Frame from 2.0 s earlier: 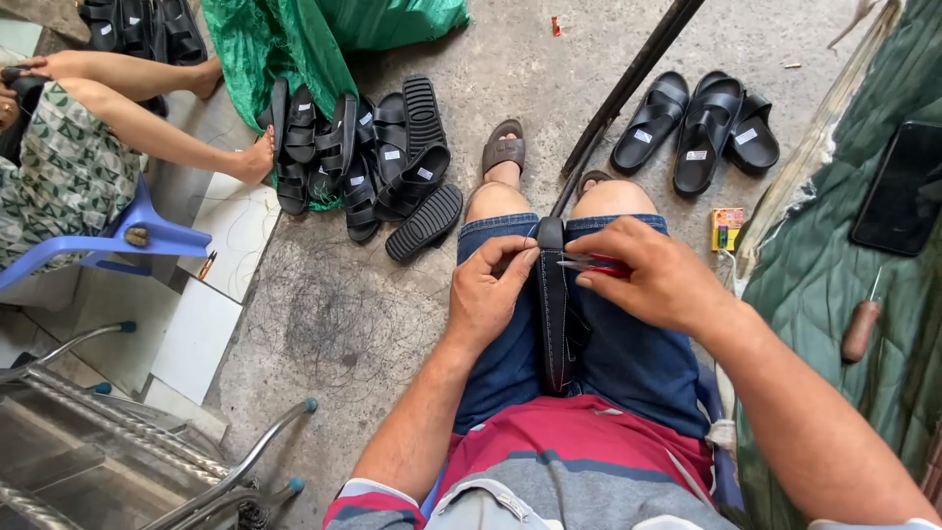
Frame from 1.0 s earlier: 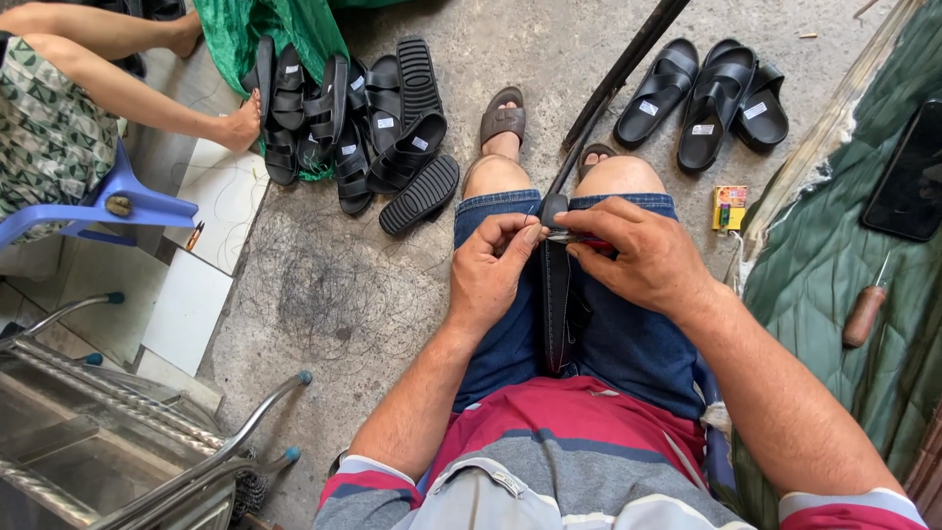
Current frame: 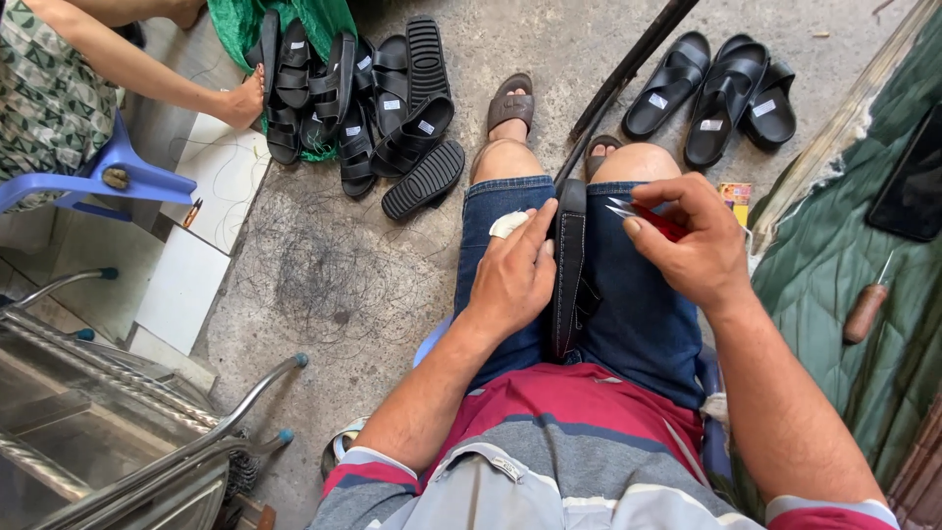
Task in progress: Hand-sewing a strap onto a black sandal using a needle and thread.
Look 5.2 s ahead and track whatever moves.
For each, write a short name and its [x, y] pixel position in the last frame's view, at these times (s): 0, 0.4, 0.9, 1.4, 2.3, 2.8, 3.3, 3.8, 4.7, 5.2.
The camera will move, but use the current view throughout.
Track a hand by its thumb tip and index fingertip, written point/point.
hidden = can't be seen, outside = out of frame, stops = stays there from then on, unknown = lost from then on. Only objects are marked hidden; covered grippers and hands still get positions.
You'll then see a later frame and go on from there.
black sandal: [570, 268] [600, 268] [631, 267] [609, 265] [613, 271] [619, 274] [629, 243] [626, 298] [606, 318] [784, 73]
red thread snips: [648, 218] [713, 257] [737, 250] [699, 242] [703, 255] [685, 242] [711, 190] [694, 282] [718, 347] outside
left hand: [545, 246]/[553, 201] [585, 244]/[587, 206] [646, 267]/[676, 244] [633, 278]/[632, 208] [619, 247]/[633, 229] [636, 248]/[646, 232] [650, 280]/[660, 268] [588, 349]/[599, 351] [537, 352]/[551, 350] [506, 289]/[521, 276]
right hand: [629, 222]/[639, 191] [692, 259]/[696, 237] [719, 257]/[718, 232] [689, 252]/[676, 215] [697, 267]/[693, 233] [680, 250]/[696, 237] [664, 202]/[697, 161] [663, 315]/[655, 248] [690, 376]/[684, 332] [900, 38]/outside

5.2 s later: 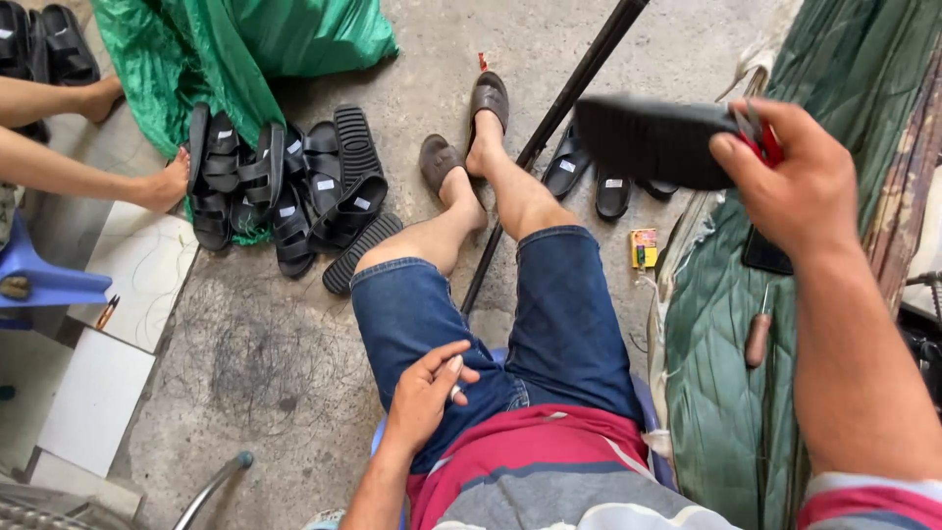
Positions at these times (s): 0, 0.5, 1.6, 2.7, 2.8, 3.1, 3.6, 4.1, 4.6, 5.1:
black sandal: [659, 143] [580, 133] stops
black sandal: [359, 252] [359, 252] [359, 252] [361, 239] [368, 240] [319, 245] [461, 318] [473, 300] [468, 308] [484, 319]
red thread snips: [762, 138] [688, 87] [721, 293] stops
wooden-handled sewing awl: [758, 334] hidden [780, 343] [633, 255] [599, 259] [492, 265] [483, 360] [490, 301] [485, 302] [495, 325]
left hand: [457, 361]/[468, 346] [452, 354]/[465, 346] [316, 316]/[334, 313] [332, 260]/[344, 280] [348, 260]/[356, 269] [353, 283]/[336, 284] [485, 412]/[485, 395] [503, 359]/[453, 317] [466, 360]/[435, 319] [507, 374]/[471, 332]
right hand: [724, 143]/[739, 108] [671, 94]/[686, 68] [787, 328]/[785, 326] [438, 94]/[464, 112] [431, 102]/[457, 121] [504, 261]/[512, 269] [479, 359]/[475, 329] [490, 308]/[475, 279] [504, 318]/[486, 285] [492, 330]/[497, 295]

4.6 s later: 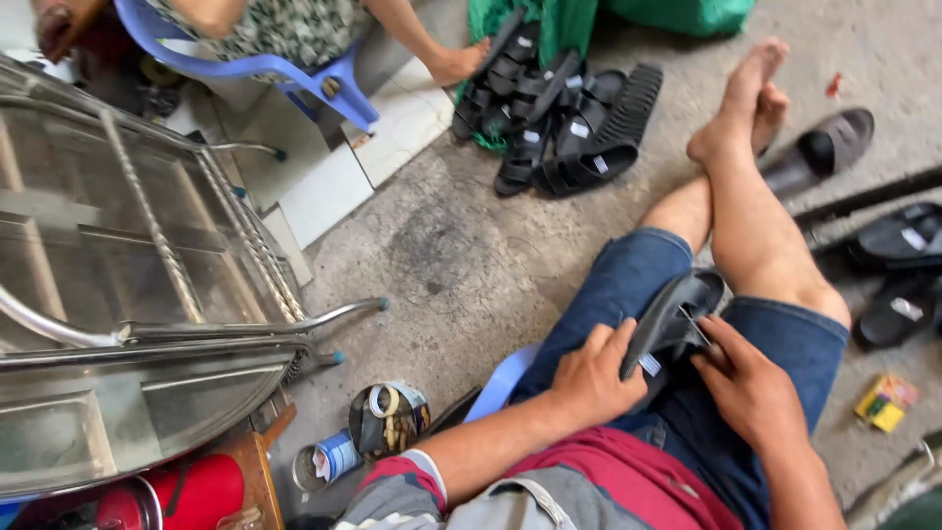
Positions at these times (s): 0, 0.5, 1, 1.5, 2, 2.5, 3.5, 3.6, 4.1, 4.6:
black sandal: [670, 331] [681, 353] [693, 342] [695, 355] [693, 349] [693, 349] [694, 351] [695, 352] [696, 347] [691, 352]
wooden-handled sewing awl: [706, 342] [706, 368] [721, 390] [739, 418] [703, 432] [703, 431] [700, 437] [702, 438] [704, 436] [696, 429]
left hand: [637, 376]/[631, 319] [676, 420]/[663, 357] [680, 432]/[692, 373] [647, 433]/[667, 370] [657, 430]/[675, 372] [658, 432]/[676, 373] [664, 432]/[684, 374] [665, 433]/[685, 376] [671, 431]/[689, 374] [631, 379]/[645, 358]
right hand: [700, 366]/[702, 323] [681, 369]/[707, 340] [696, 388]/[724, 351] [763, 430]/[737, 424] [715, 450]/[687, 423] [717, 448]/[684, 419] [713, 461]/[683, 429] [712, 464]/[684, 432] [701, 439]/[689, 428] [686, 440]/[684, 419]

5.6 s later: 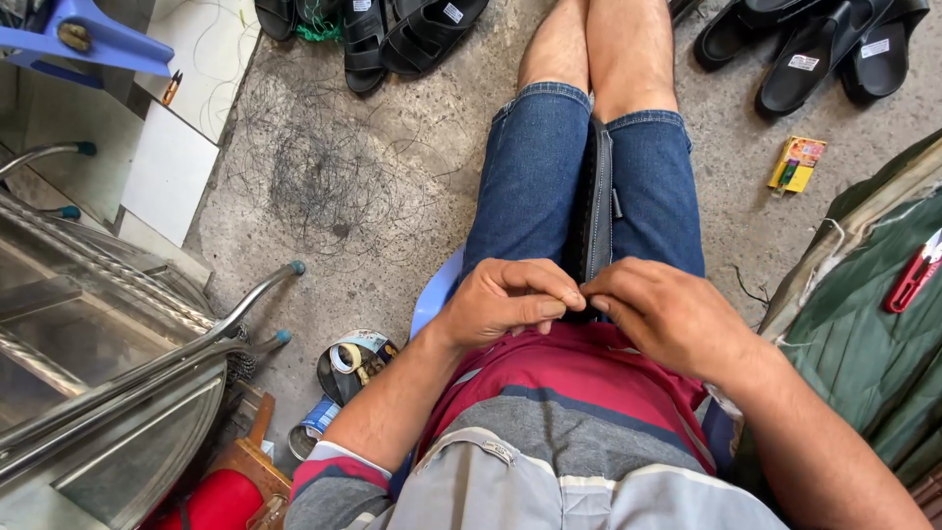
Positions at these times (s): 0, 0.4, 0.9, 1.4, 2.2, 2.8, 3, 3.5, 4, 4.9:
wooden-handled sewing awl: [603, 297] [603, 295] [629, 300] [738, 277] [782, 178] [662, 53] [648, 49] [695, 43] [665, 50] [702, 12]
thin sewing thread: [571, 306] [564, 281] [580, 297] [561, 286] [538, 285] hidden hidden hidden hidden hidden
left hand: [565, 309]/[574, 298] [555, 290]/[555, 260] [578, 304]/[582, 277] [448, 241]/[455, 218] [374, 297]/[383, 245] [601, 319]/[570, 224] [621, 291]/[572, 212] [602, 320]/[581, 243] [593, 321]/[567, 245] [589, 314]/[560, 245]
right hand: [594, 299]/[590, 297] [608, 313]/[596, 296] [669, 339]/[616, 296] [722, 298]/[730, 263] [745, 192]/[756, 191] [637, 68]/[644, 59] [628, 68]/[629, 59] [656, 59]/[656, 61] [645, 63]/[652, 68] [672, 14]/[670, 15]

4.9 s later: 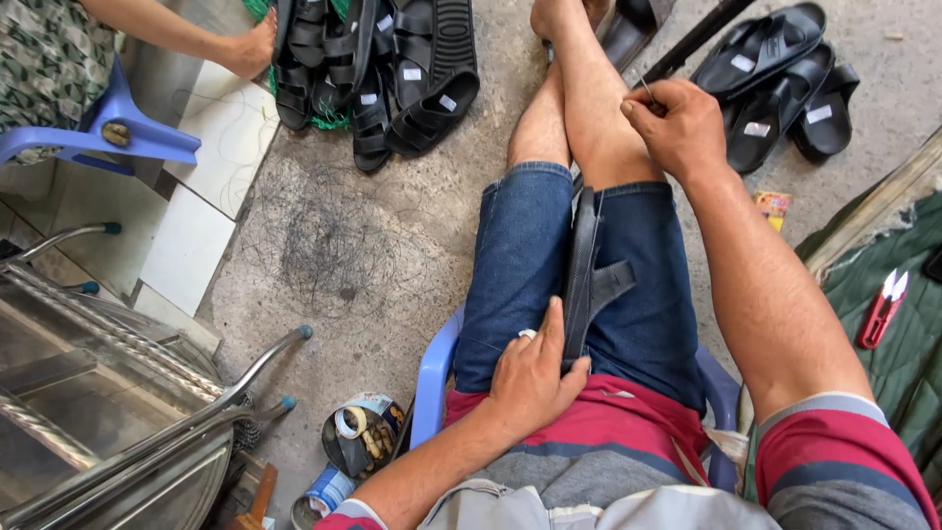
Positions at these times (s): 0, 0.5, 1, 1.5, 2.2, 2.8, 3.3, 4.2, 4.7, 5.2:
wooden-handled sewing awl: [653, 103] [602, 296] [644, 248] [617, 254] [642, 264] [626, 103] [620, 111] [608, 119] [607, 211] [607, 308]
left hand: [585, 363]/[553, 300] [570, 351]/[543, 289] [576, 361]/[550, 301] [574, 364]/[552, 304] [583, 365]/[557, 303] [590, 369]/[558, 301] [582, 370]/[559, 301] [583, 367]/[561, 300] [585, 370]/[560, 302] [564, 372]/[563, 301]
right hand: [629, 106]/[628, 106] [582, 297]/[575, 267] [620, 244]/[615, 238] [589, 264]/[593, 243] [623, 244]/[624, 217] [602, 76]/[624, 65] [595, 74]/[615, 62] [586, 83]/[600, 77] [607, 80]/[620, 69] [638, 299]/[614, 274]

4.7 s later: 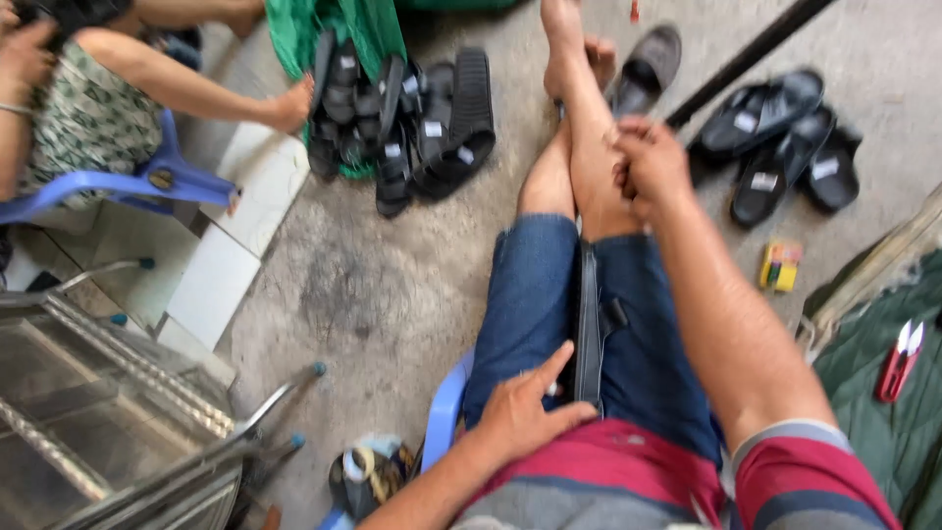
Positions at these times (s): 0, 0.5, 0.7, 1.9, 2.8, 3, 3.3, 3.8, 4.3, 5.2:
black sandal: [589, 330] [588, 315] [588, 315] [593, 319] [592, 320] [593, 319] [595, 312] [592, 319] stops
wooden-handled sewing awl: [612, 256] [613, 350] [613, 390] [618, 394] [621, 403] [617, 397] [619, 394] [604, 394] stops
thin sewing thread: hidden [607, 342] [656, 349] [656, 349] [656, 349] [656, 349] [656, 349] [656, 349] [663, 363] [661, 371]
left hand: [591, 413]/[568, 343] [571, 414]/[571, 342] [577, 412]/[573, 339] [585, 417]/[584, 349] [592, 410]/[588, 350] [592, 409]/[587, 348] [596, 406]/[590, 344] [581, 402]/[573, 346] [554, 411]/[562, 405] [555, 400]/[591, 359]
right hand: [610, 136]/[622, 127] [643, 342]/[619, 317] [612, 395]/[613, 385] [638, 403]/[600, 387] [637, 422]/[602, 391] [631, 408]/[602, 394] [629, 401]/[610, 393] [611, 401]/[607, 392] [609, 406]/[584, 379] [637, 427]/[587, 380]

